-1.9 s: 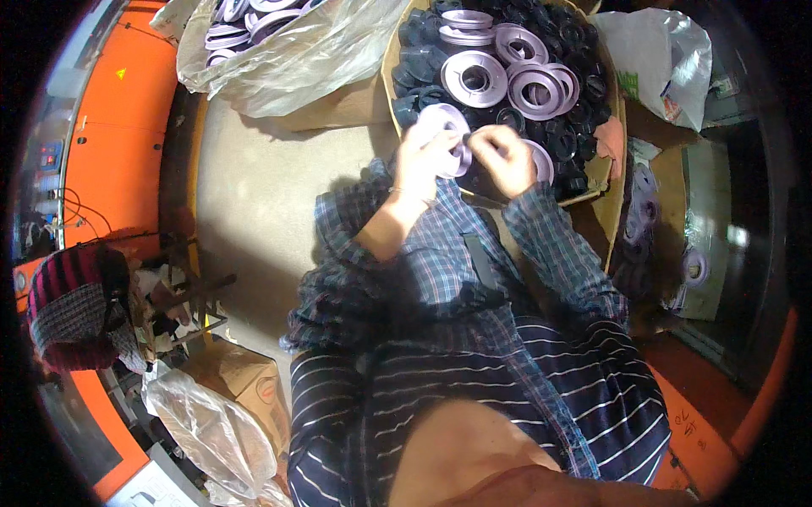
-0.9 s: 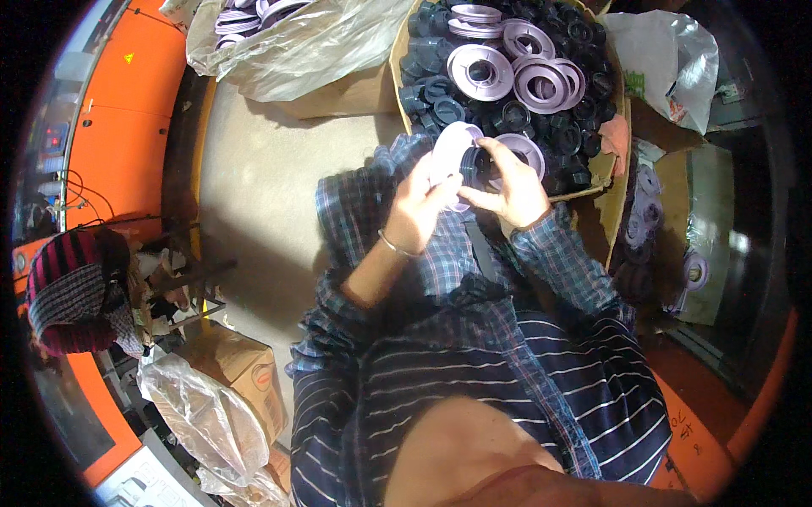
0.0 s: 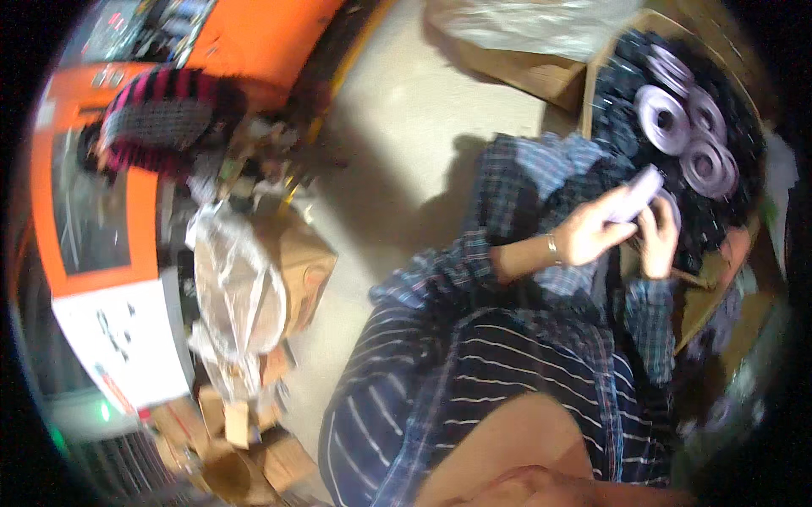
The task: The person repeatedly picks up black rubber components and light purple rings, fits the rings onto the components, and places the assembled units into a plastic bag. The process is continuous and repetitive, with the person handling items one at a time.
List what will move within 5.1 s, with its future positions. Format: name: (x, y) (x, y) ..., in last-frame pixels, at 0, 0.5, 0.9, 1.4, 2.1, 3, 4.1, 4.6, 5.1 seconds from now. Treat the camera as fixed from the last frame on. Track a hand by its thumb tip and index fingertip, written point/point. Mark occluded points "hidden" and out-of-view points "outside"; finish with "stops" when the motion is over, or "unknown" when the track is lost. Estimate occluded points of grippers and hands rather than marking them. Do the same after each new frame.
light purple ring: (637, 195) (635, 188) (650, 210) (655, 230) hidden hidden hidden hidden hidden
light purple ring: (666, 213) (666, 213) (666, 213) (666, 213) (666, 213) (632, 201) (638, 65) hidden hidden
light purple ring: (662, 119) (662, 119) (662, 119) (662, 119) (662, 119) (662, 119) (662, 119) (653, 123) (643, 134)
left hand: (629, 232)/(628, 185) (635, 213)/(633, 187) (645, 251)/(652, 214) (626, 273)/(646, 259) (633, 244)/(645, 231) (631, 199)/(641, 188) (622, 113)/(631, 75) (642, 148)/(659, 132) (640, 141)/(642, 120)
right hand: (639, 208)/(645, 194) (638, 209)/(655, 186) (681, 214)/(666, 197) (667, 227)/(651, 213) (683, 233)/(688, 226) (646, 221)/(666, 192) (672, 209)/(656, 214) (658, 180)/(664, 186) (675, 211)/(684, 208)

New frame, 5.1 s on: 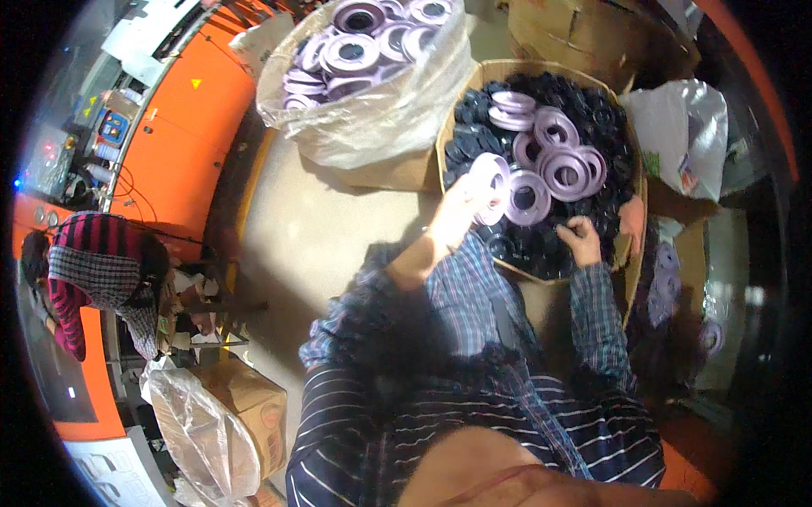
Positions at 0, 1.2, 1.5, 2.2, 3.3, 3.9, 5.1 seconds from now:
light purple ring: (490, 189) (495, 249) (516, 266) hidden hidden hidden hidden
light purple ring: (525, 198) (525, 198) (525, 198) (523, 195) (512, 246) (522, 276) hidden
light purple ring: (566, 175) (566, 175) (566, 175) (566, 175) (566, 175) (566, 175) (477, 231)
black round cap: hidden hidden hidden (532, 240) (530, 250) (519, 274) hidden
left hand: (490, 197)/(487, 176) (495, 279)/(495, 253) (499, 307)/(520, 285) (518, 219)/(531, 203) (509, 276)/(509, 244) (497, 312)/(520, 298) (478, 241)/(483, 229)
right hand: (559, 229)/(567, 221) (509, 263)/(519, 241) (531, 254)/(502, 257) (525, 250)/(544, 228) (514, 256)/(521, 229) (538, 260)/(506, 253) (567, 206)/(576, 194)

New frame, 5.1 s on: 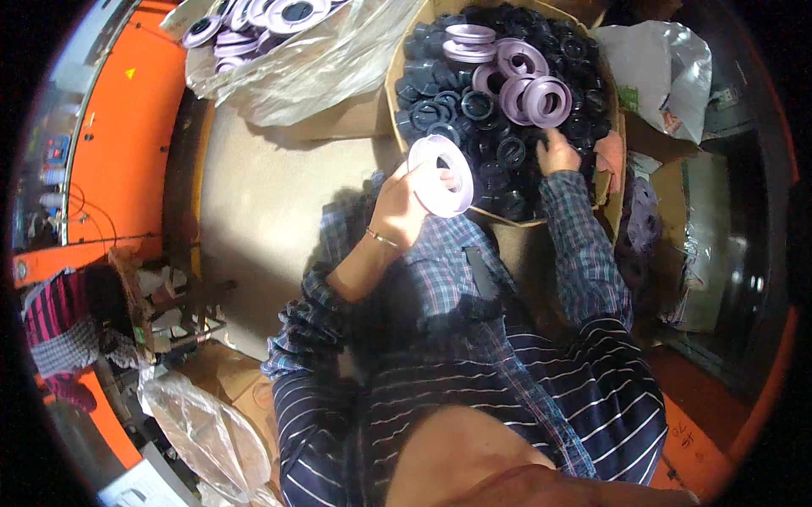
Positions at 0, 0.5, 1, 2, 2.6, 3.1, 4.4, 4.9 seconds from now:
light purple ring: (440, 175) (463, 196) (473, 186) (458, 195) outside hidden hidden hidden
light purple ring: (547, 101) (547, 101) (547, 101) (547, 101) (545, 100) (513, 107) (462, 201) (465, 200)
left hand: (442, 188)/(446, 173) (451, 208)/(457, 188) (472, 226)/(465, 195) (460, 229)/(453, 196) (315, 24)/outside (458, 143)/(450, 123) (467, 224)/(452, 181) (468, 228)/(458, 190)
right hand: (538, 141)/(546, 128) (481, 216)/(497, 159) (477, 192)/(477, 190) (481, 208)/(489, 183) (525, 128)/(532, 127) (503, 128)/(515, 119) (473, 208)/(482, 173) (477, 201)/(478, 182)

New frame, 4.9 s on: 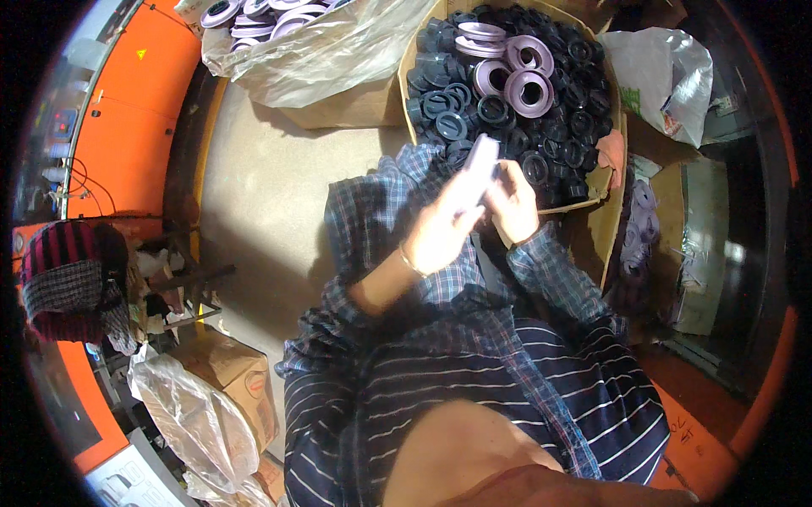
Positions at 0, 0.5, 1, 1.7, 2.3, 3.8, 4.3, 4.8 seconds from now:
light purple ring: (476, 175) (499, 183) hidden hidden hidden hidden hidden hidden
light purple ring: (529, 93) (529, 93) (529, 91) (426, 147) (450, 175) (489, 171) (494, 176) (406, 13)
black round cap: hidden hidden hidden (498, 129) (471, 175) (483, 183) (494, 185) hidden
left hand: (475, 208)/(467, 172) (483, 232)/(504, 204) (337, 5)/outside (419, 145)/(423, 132) (442, 175)/(448, 152) (471, 210)/(472, 183) (479, 210)/(479, 188) (380, 71)/(390, 31)
right hand: (485, 183)/(485, 167) (509, 185)/(483, 171) (512, 96)/(526, 99) (489, 142)/(496, 127) (461, 194)/(473, 144) (484, 181)/(480, 171) (485, 205)/(495, 174) (503, 160)/(498, 176)

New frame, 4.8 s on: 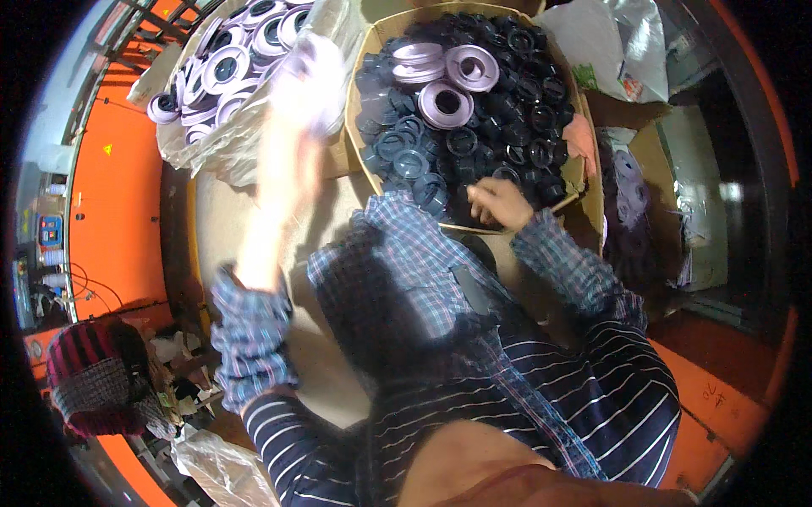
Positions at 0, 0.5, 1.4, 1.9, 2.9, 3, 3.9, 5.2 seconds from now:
light purple ring: (445, 104) (430, 111) (416, 219) (417, 221) (434, 222) (370, 156) hidden hidden
light purple ring: (417, 53) (417, 53) (417, 53) (417, 53) (417, 53) (417, 53) (427, 172) (448, 153)
left hand: (313, 145)/(307, 101) (401, 178)/(391, 156) (422, 232)/(421, 210) (431, 249)/(420, 217) (431, 253)/(435, 221) (378, 205)/(373, 169) (396, 182)/(395, 167) (434, 168)/(429, 159)
right hand: (469, 187)/(470, 204) (422, 145)/(431, 127) (442, 238)/(442, 184) (436, 231)/(437, 197) (464, 200)/(432, 219) (459, 196)/(442, 206) (454, 141)/(437, 154) (456, 163)/(448, 136)

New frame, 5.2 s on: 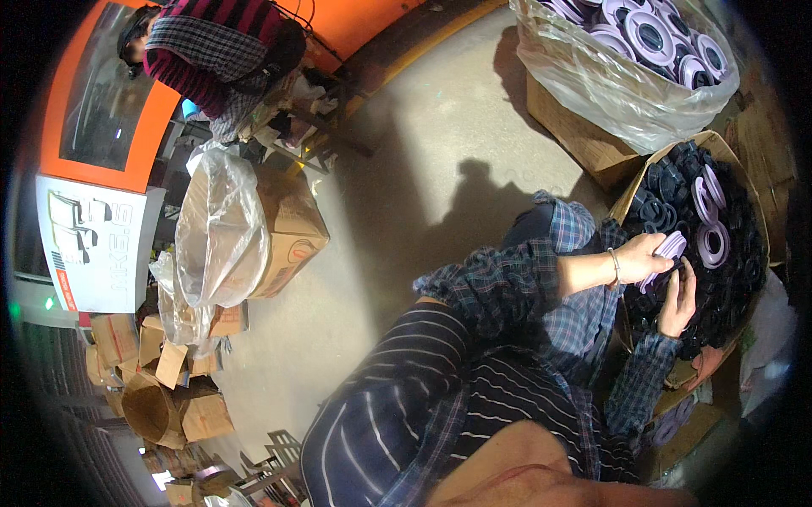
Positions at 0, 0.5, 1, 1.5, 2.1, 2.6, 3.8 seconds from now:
light purple ring: (664, 260) (675, 265) (672, 287) (665, 300) (650, 285) (646, 296) hidden
black round cap: (676, 269) hidden hidden hidden (652, 301) (649, 308) hidden
left hand: (668, 265)/(669, 255) (663, 294)/(675, 272) (661, 302)/(679, 278) (644, 322)/(665, 298) (643, 299)/(651, 272) (626, 323)/(642, 298) (677, 116)/(645, 71)
right hand: (671, 276)/(685, 259) (682, 277)/(677, 266) (683, 288)/(675, 276) (672, 306)/(662, 290) (643, 297)/(659, 290) (662, 302)/(648, 284) (614, 315)/(605, 321)

